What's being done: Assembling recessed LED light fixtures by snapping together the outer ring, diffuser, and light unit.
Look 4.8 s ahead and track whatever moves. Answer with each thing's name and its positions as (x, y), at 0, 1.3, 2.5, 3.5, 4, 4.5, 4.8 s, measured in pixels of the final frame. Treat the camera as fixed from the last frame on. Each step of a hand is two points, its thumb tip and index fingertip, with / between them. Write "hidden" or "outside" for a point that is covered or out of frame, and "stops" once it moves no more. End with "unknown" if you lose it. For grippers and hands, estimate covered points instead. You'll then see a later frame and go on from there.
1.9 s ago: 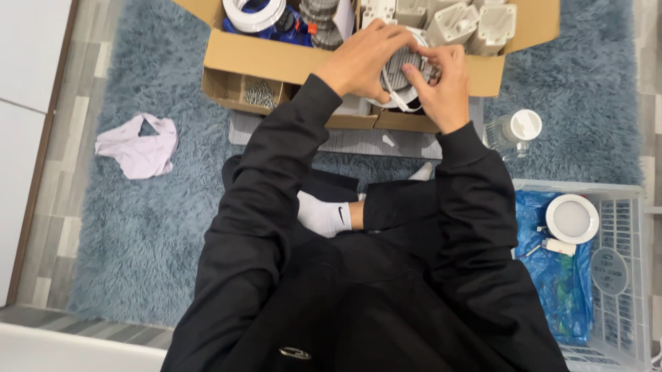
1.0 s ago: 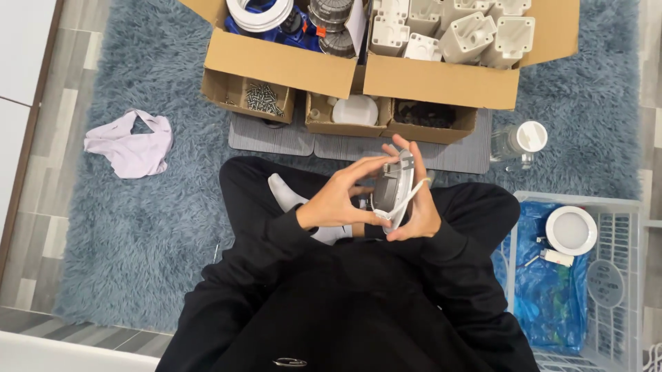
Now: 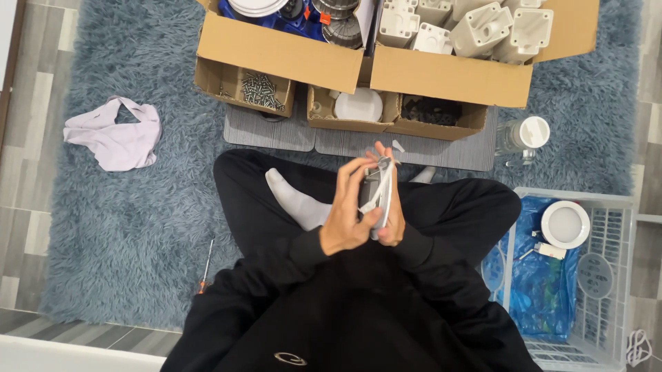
round LED downlight with white cable: (378, 194) (391, 212) (571, 226) (524, 222) (530, 223) stops
left hand: (384, 211)/(376, 164) (396, 242)/(391, 171) (312, 189)/(310, 175) (319, 181)/(314, 174) (320, 182)/(315, 177) stops
right hand: (378, 238)/(388, 149) (420, 208)/(396, 167) (577, 241)/(594, 240) (520, 230)/(521, 246) (543, 188)/(554, 183) (339, 87)/(334, 69) (283, 25)/outside

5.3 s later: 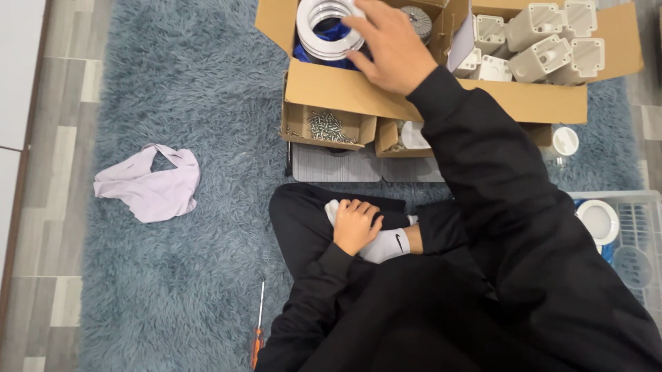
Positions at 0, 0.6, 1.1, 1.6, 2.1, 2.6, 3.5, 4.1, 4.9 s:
white plastic outer ring: (330, 23) (334, 28) (517, 53) (477, 90) (472, 94) (466, 97) stops
white round diffuser disc: (414, 135) (414, 135) (414, 135) (414, 135) (414, 135) (414, 135) (416, 137) (406, 131) (435, 141)
left hand: (379, 214)/(375, 208) (378, 216)/(375, 209) (379, 210)/(374, 205) (372, 206)/(366, 203) (377, 208)/(373, 203) (441, 161)/(454, 148) (439, 154)/(414, 136) (412, 137)/(401, 119) (457, 160)/(443, 136)
right hand: (352, 51)/(348, 18) (354, 46)/(350, 39) (540, 63)/(562, 38) (511, 87)/(522, 68) (522, 88)/(529, 82) (451, 235)/(441, 227) (414, 224)/(407, 217) stops

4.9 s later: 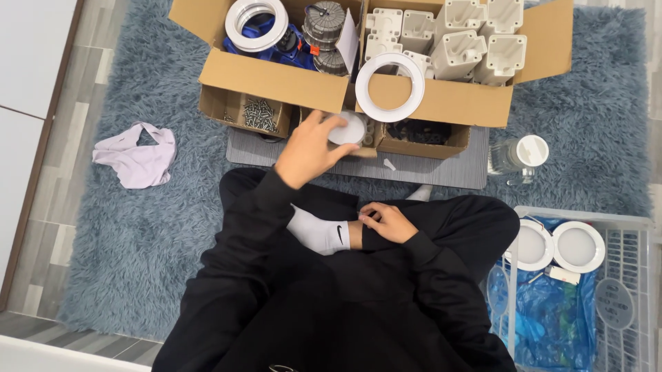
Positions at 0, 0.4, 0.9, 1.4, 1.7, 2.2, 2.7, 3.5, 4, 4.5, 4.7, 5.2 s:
white round diffuser disc: (346, 129) (342, 180) (346, 216) (401, 136) (401, 73) (385, 81) (384, 87) (385, 87) (388, 85) stops
left hand: (354, 147)/(345, 124) (341, 202)/(344, 182) (328, 221)/(343, 220) (316, 204)/(319, 193) (315, 211)/(316, 208) (314, 210)/(313, 208) (314, 208)/(313, 208) (315, 208)/(313, 207) (323, 214)/(324, 209) (326, 81)/(319, 55) (337, 63)/(322, 14) (330, 38)/(320, 5)
right hand: (363, 218)/(362, 212) (369, 216)/(358, 214) (361, 210)/(349, 199) (413, 131)/(422, 108) (414, 75)/(423, 52) (399, 80)/(403, 63) (395, 85)/(400, 70) (393, 86)/(399, 70) (399, 87)/(398, 82) (399, 208)/(391, 203) (389, 212)/(382, 208) (382, 204)/(378, 201)

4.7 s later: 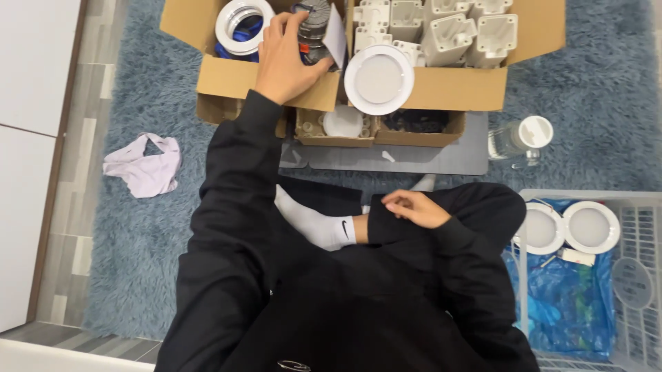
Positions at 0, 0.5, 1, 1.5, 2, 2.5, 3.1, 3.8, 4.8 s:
grey finned light unit with orange clips: (314, 14) (310, 19) (284, 33) (351, 134) (375, 134) (372, 102) (372, 77) (373, 76) (376, 72)
left hand: (325, 61)/(305, 13) (316, 36)/(302, 4) (310, 59)/(263, 16) (362, 169)/(343, 105) (354, 166)/(350, 106) (354, 104)/(348, 80) (364, 81)/(362, 59) (363, 76)/(361, 58) (375, 95)/(365, 52)
right hand: (390, 206)/(383, 202) (383, 199)/(379, 196) (377, 204)/(374, 200) (393, 150)/(392, 121) (394, 140)/(395, 124) (395, 111)/(397, 95) (388, 83)/(389, 58) (381, 81)/(387, 58) (379, 83)/(390, 61)

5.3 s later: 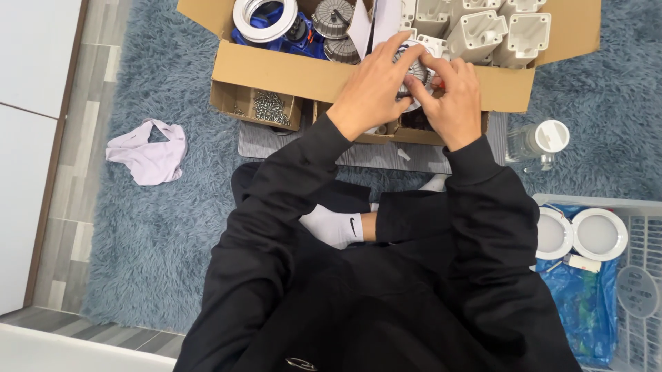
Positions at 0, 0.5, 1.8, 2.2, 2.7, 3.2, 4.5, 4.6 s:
white plastic outer ring: (414, 76) (417, 78) (387, 207) (389, 204) (385, 208) (387, 209) outside (646, 246)
white round diffuser disc: hidden hidden hidden hidden hidden hidden outside (644, 246)
grey finned light unit with orange clips: (413, 69) (415, 72) (377, 207) (380, 206) (376, 209) (376, 207) hidden hidden
left hand: (403, 94)/(418, 48) (406, 94)/(422, 45) (388, 230)/(388, 179) (387, 222)/(391, 180) (388, 220)/(385, 179) (385, 229)/(382, 181) (337, 205)/(334, 192) (337, 205)/(333, 192)
right hand: (409, 79)/(421, 59) (410, 79)/(421, 59) (380, 238)/(393, 152) (386, 237)/(404, 158) (391, 225)/(389, 157) (398, 210)/(384, 161) outside (657, 261)/outside

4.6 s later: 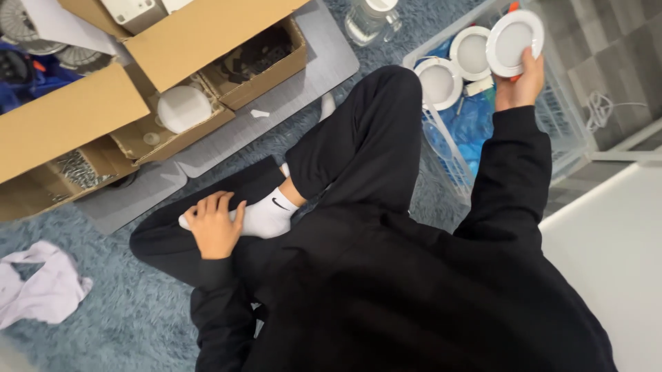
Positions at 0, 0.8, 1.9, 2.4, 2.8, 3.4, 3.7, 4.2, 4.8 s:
white plastic outer ring: (514, 43) (468, 60) (464, 70) stops
white round diffuser disc: (514, 43) (467, 60) hidden (462, 73) stops
white plastic outer ring: outside outside outside outside outside outside (185, 56) (176, 53) (168, 61)
left hand: (241, 202)/(229, 194) (251, 195)/(243, 180) (277, 183)/(269, 179) (288, 182)/(281, 175) (293, 186)/(288, 173) (280, 189)/(273, 180) (276, 186)/(268, 180) (274, 190)/(269, 183) (253, 205)/(252, 193)
right hand: (529, 51)/(530, 35) (478, 63)/(486, 69) (292, 18)/outside outside outside outside (188, 25)/(164, 14) (183, 22)/(168, 13) (174, 72)/(144, 20)

